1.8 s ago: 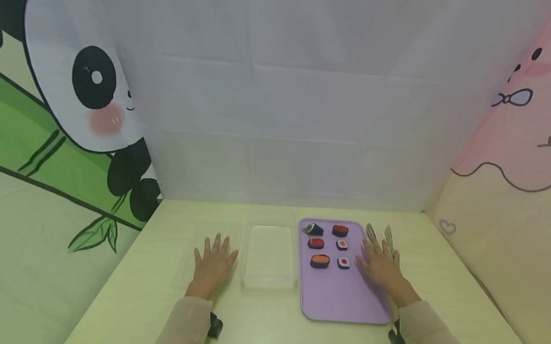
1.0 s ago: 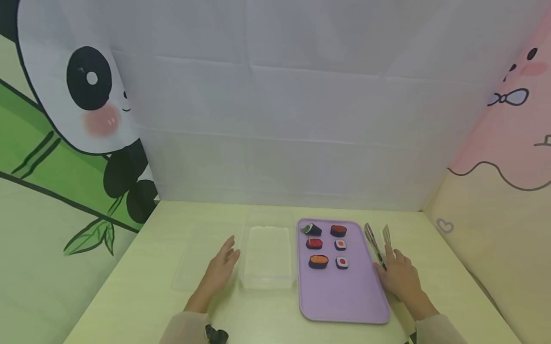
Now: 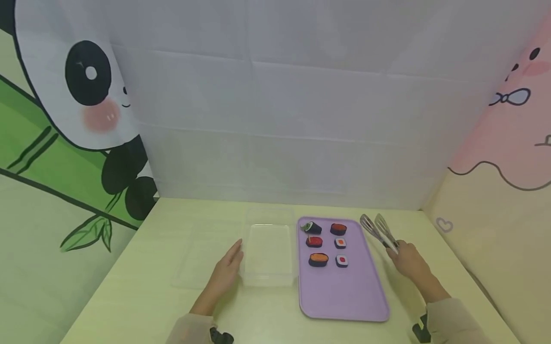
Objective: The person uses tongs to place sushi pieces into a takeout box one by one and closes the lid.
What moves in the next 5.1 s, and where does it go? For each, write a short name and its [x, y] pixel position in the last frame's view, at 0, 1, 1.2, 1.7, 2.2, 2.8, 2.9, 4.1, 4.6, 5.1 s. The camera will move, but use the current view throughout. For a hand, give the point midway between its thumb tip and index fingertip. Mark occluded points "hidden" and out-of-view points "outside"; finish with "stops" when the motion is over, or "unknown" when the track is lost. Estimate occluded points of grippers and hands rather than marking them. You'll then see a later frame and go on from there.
metal tongs: hidden [335, 228] [334, 228] [322, 211] [284, 221] [278, 225] [278, 225] [340, 232] [335, 236] [332, 222]
green-tipped cone sushi roll: [312, 227] [312, 227] [313, 227] [298, 209] [264, 222] [261, 230] stops
bright red-topped sushi: [314, 242] [314, 242] [314, 242] [314, 242] [314, 242] [314, 242] [314, 242] [314, 242] [313, 241] [308, 224]

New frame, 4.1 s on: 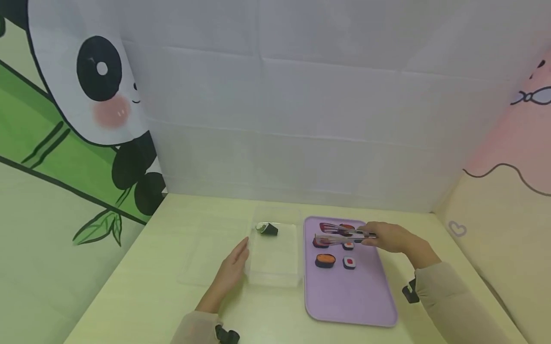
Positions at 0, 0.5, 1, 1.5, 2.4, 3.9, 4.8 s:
metal tongs: [349, 234] [343, 237] [340, 224] [306, 225] [284, 235] [354, 252] [348, 235]
bright red-topped sushi: [321, 243] [320, 241] [315, 225] [283, 227] [265, 243] stops
orange-topped oval sushi: [325, 261] [325, 261] [325, 261] [325, 261] [325, 261] [325, 261] [320, 238]
right hand: [351, 236] [347, 240] [346, 225] [311, 225] [287, 235] [358, 254] [355, 241]

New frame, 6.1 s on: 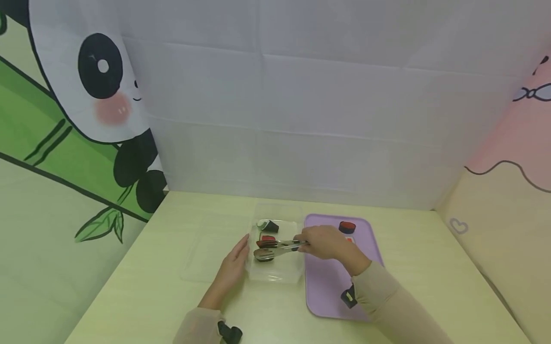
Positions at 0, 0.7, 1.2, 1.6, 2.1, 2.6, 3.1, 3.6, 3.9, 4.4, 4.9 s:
metal tongs: [285, 247] [288, 246] [352, 220] [372, 224] [368, 224] [345, 210] [308, 213] [306, 217] [305, 218] [308, 214] [335, 213]
dark red roe oval sushi: [347, 227] [347, 227] [347, 227] [347, 227] [346, 225] [320, 211] [286, 217] [286, 221] [286, 222] [292, 233] [292, 233]
right hand: [290, 248] [295, 248] [355, 222] [373, 227] [370, 225] [349, 213] [314, 214] [310, 217] [309, 219] [313, 216] [340, 215]

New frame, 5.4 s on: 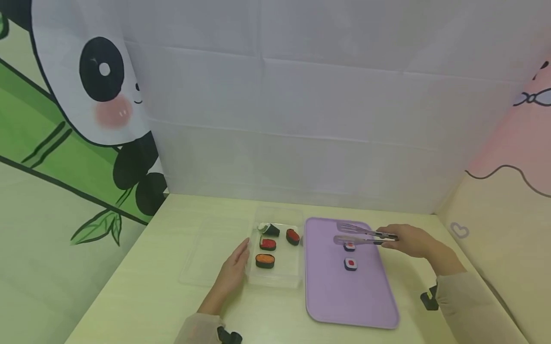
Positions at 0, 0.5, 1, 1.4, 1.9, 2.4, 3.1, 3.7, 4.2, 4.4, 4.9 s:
metal tongs: [368, 236] [375, 245] [359, 235] [329, 226] [311, 233] [309, 234] [309, 230] [294, 230] [301, 230] [304, 228] [335, 229]
square maki with orange center: [350, 246] [350, 245] [334, 232] [303, 226] [288, 236] [285, 240] [311, 253] stops
right hand: [370, 238] [377, 247] [363, 237] [334, 228] [318, 235] [314, 234] [315, 233] [304, 235] [313, 235] [316, 235] [342, 233]

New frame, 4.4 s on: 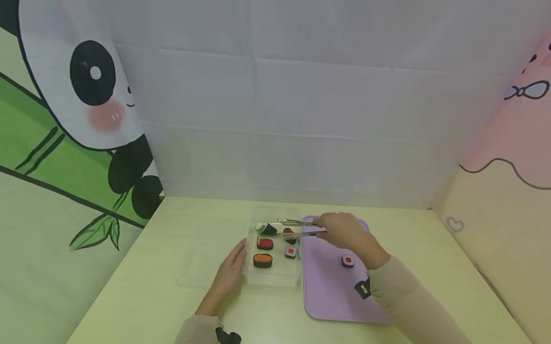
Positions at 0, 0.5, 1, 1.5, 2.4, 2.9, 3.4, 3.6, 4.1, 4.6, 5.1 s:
metal tongs: [298, 227] [327, 228] [358, 242] [371, 255] [337, 239] [313, 249] [310, 250] [308, 251] [323, 237] [345, 235] [376, 235]
square maki with red center: [347, 261] [347, 261] [347, 261] [347, 261] [310, 239] [286, 253] [285, 255] [290, 261] stops
right hand: [309, 234] [335, 231] [363, 244] [375, 257] [344, 242] [320, 251] [316, 253] [317, 253] [328, 242] [350, 241] [375, 243]

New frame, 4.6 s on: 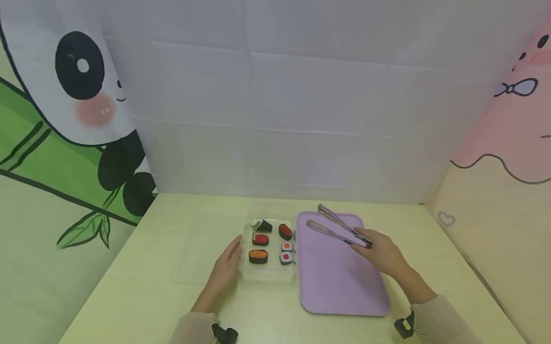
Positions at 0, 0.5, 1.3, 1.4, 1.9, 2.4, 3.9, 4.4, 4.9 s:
metal tongs: [341, 230] [371, 230] [388, 239] [388, 240] [387, 243] [385, 244] [391, 256] stops
left hand: [234, 239] [233, 239] [234, 239] [234, 238] [234, 239] [234, 238] [187, 235] [179, 239] [182, 242]
right hand: [345, 236] [370, 238] [386, 246] [386, 247] [386, 249] [384, 249] [259, 226] [212, 245] [206, 256]

